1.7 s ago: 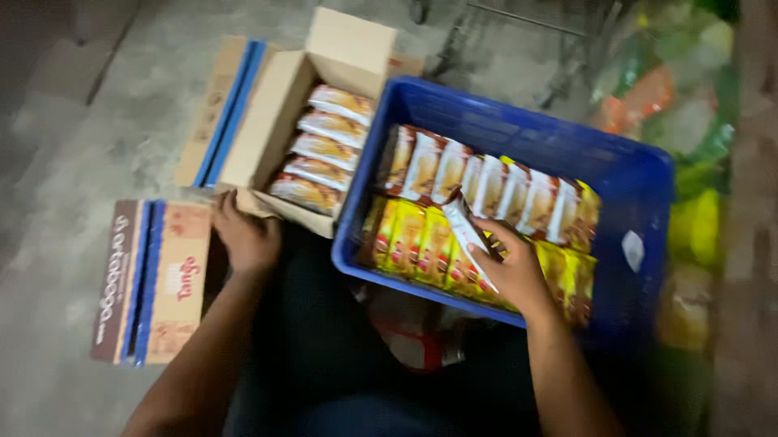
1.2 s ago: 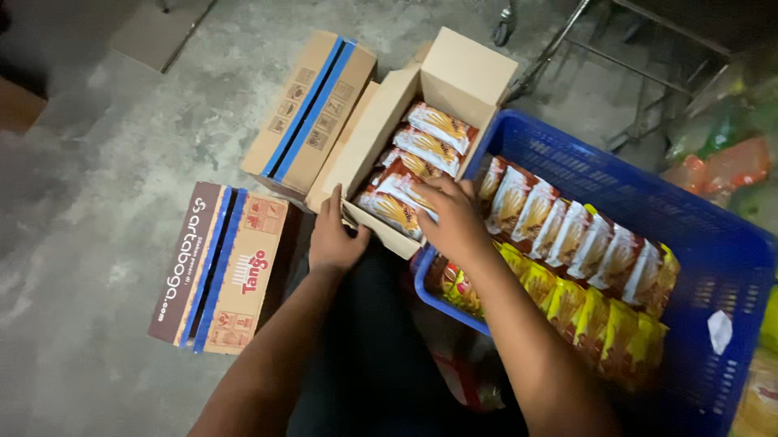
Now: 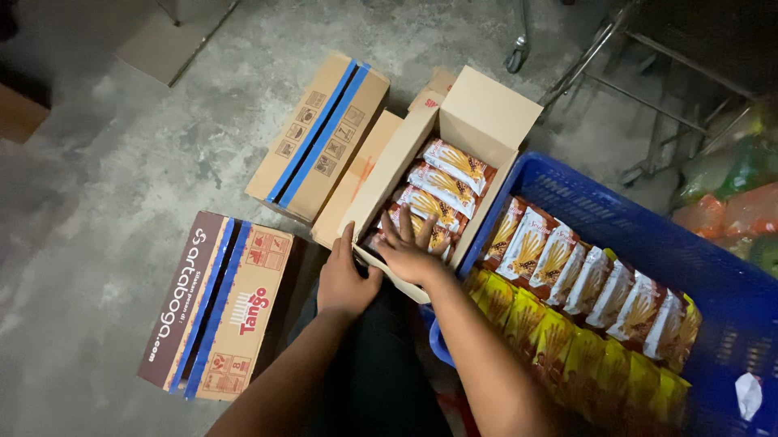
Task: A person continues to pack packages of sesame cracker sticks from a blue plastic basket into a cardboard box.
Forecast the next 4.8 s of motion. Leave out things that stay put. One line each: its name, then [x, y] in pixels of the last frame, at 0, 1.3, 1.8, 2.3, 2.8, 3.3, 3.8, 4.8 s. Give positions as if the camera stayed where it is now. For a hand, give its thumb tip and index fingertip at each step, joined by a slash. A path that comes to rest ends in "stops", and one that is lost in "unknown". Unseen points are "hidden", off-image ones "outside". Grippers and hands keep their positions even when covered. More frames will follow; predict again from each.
white and brown cracker stick packet: [553, 260] [553, 260] [553, 260] [553, 260] [581, 308] [565, 314] [557, 346] [391, 245]
left hand: [372, 267]/[352, 222] [457, 349]/[453, 347] [485, 342]/[487, 333] [484, 342]/[481, 338] [476, 342]/[470, 341] [496, 335]/[473, 339] [380, 287]/[378, 275] [367, 265]/[346, 222]
right hand: [376, 235]/[387, 212] [599, 377]/[582, 362] [582, 329]/[567, 311] [552, 299]/[548, 277] [607, 313]/[620, 315] [566, 338]/[583, 305] [560, 369]/[566, 328] [396, 260]/[381, 231]

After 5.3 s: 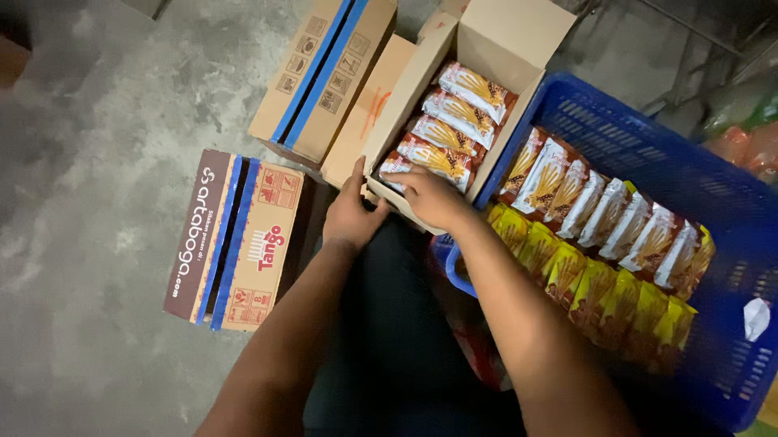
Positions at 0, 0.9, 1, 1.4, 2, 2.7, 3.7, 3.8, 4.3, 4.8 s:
white and brown cracker stick packet: [678, 255] [678, 255] [678, 255] [678, 255] [678, 255] [682, 261] [640, 259] [642, 257] [579, 277] [466, 165]
left hand: [384, 200]/[360, 155] [384, 198]/[359, 160] [380, 199]/[359, 164] [472, 269]/[470, 263] [476, 271]/[474, 260] [473, 269]/[475, 256] [497, 276]/[477, 271] [492, 272]/[479, 271] [397, 202]/[359, 165] [389, 198]/[362, 159]
right hand: [405, 185]/[382, 178] [499, 267]/[482, 263] [529, 287]/[512, 287] [626, 305]/[613, 295] [661, 284]/[665, 269] [657, 299]/[659, 282] [646, 288]/[668, 259] [650, 289]/[676, 259] [581, 307]/[591, 277] [481, 191]/[477, 157]

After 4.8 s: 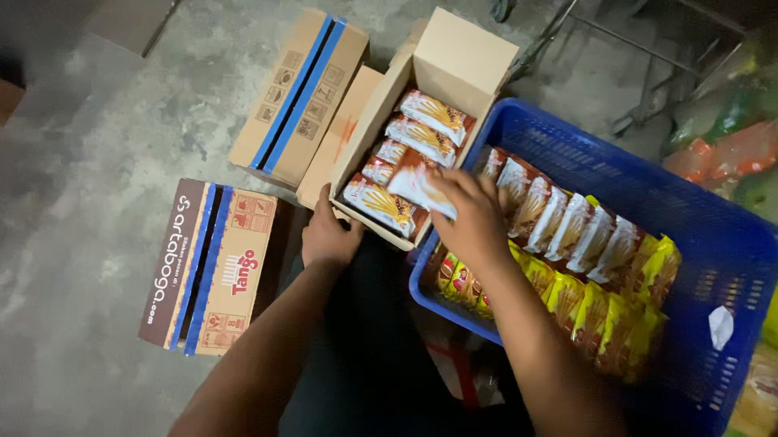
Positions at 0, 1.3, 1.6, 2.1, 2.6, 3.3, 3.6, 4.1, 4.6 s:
white and brown cracker stick packet: [423, 188] [394, 169] stops
white and brown cracker stick packet: [617, 251] [617, 251] [617, 251] [617, 251] [617, 251] [617, 251] [617, 251] [613, 250] [623, 312]
left hand: [355, 221]/[328, 184] [352, 219]/[331, 182] [356, 220]/[331, 183] [359, 222]/[333, 186] [345, 215]/[324, 188] [480, 310]/[461, 295] [464, 304]/[465, 288] [464, 303]/[451, 296] [465, 305]/[449, 294]
right hand: [436, 212]/[429, 181] [363, 197]/[375, 164] [365, 194]/[376, 160] [396, 250]/[380, 248] [537, 309]/[520, 303] [624, 305]/[617, 294] [631, 283]/[630, 269] [599, 283]/[608, 287] [649, 320]/[650, 337]

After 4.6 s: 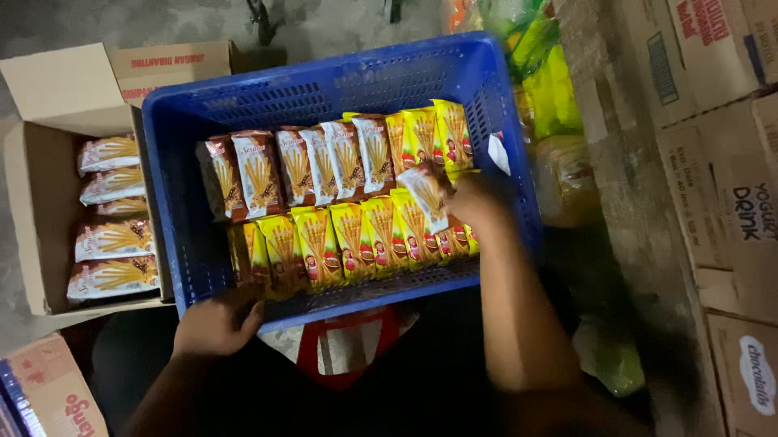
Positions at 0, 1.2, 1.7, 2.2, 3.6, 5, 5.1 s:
white and brown cracker stick packet: [427, 198] [253, 253] [100, 195] [113, 200] [114, 205] [111, 211] [111, 211]
left hand: [262, 308]/[253, 305] [94, 325]/[28, 310] [97, 314]/[54, 293] [93, 316]/[56, 292] [90, 318]/[55, 293] [264, 317]/[231, 331] [259, 319]/[225, 338]
right hand: [439, 194]/[455, 206] [250, 286]/[211, 264] [108, 220]/[70, 209] [99, 220]/[73, 210] [61, 273]/[55, 223] [392, 192]/[379, 189] [394, 184]/[385, 185]

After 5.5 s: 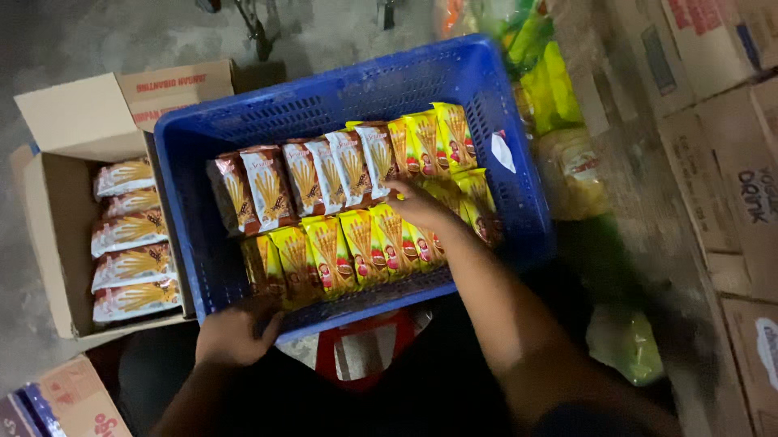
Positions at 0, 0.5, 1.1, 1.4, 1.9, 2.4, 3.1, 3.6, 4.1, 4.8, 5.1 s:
white and brown cracker stick packet: [378, 159] [373, 154] [390, 194] [363, 198] [150, 316] [113, 318] [116, 196] [109, 207] [113, 200] [101, 211] [111, 207]
left hand: [281, 317]/[273, 311] [288, 328]/[251, 351] [283, 324]/[251, 351] [285, 315]/[252, 333] [115, 354]/[34, 370] [131, 317]/[77, 329] [137, 317]/[81, 324] [131, 318]/[79, 325] [139, 318]/[83, 324] [138, 317]/[84, 324] [132, 319]/[77, 326]
right hand: [387, 199]/[380, 188] [378, 191]/[381, 178] [396, 219]/[401, 183] [376, 221]/[367, 194] [156, 355]/[104, 343] [114, 347]/[59, 338] [123, 216]/[82, 199] [87, 248]/[65, 216] [106, 240]/[99, 223] [76, 254]/[84, 213] [96, 256]/[93, 211]

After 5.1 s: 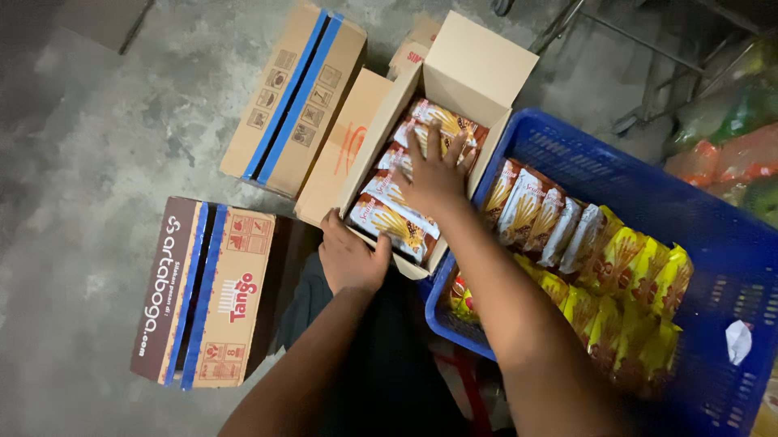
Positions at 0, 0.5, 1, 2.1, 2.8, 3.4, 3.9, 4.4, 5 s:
white and brown cracker stick packet: [581, 238] [581, 238] [581, 238] [581, 238] [609, 316] [606, 292] [558, 287] [451, 122] [444, 119]
left hand: [382, 240]/[337, 210] [382, 237]/[336, 209] [386, 244]/[342, 219] [465, 337]/[456, 325] [470, 337]/[459, 325] [478, 337]/[467, 325] [385, 260]/[351, 206] [375, 251]/[355, 205] [372, 250]/[358, 212]
right hand: [395, 171]/[414, 134] [417, 178]/[409, 155] [557, 322]/[543, 316] [573, 305]/[574, 279] [625, 332]/[632, 335] [623, 329]/[619, 297] [577, 325]/[572, 291] [469, 165]/[461, 130] [415, 150]/[413, 114]

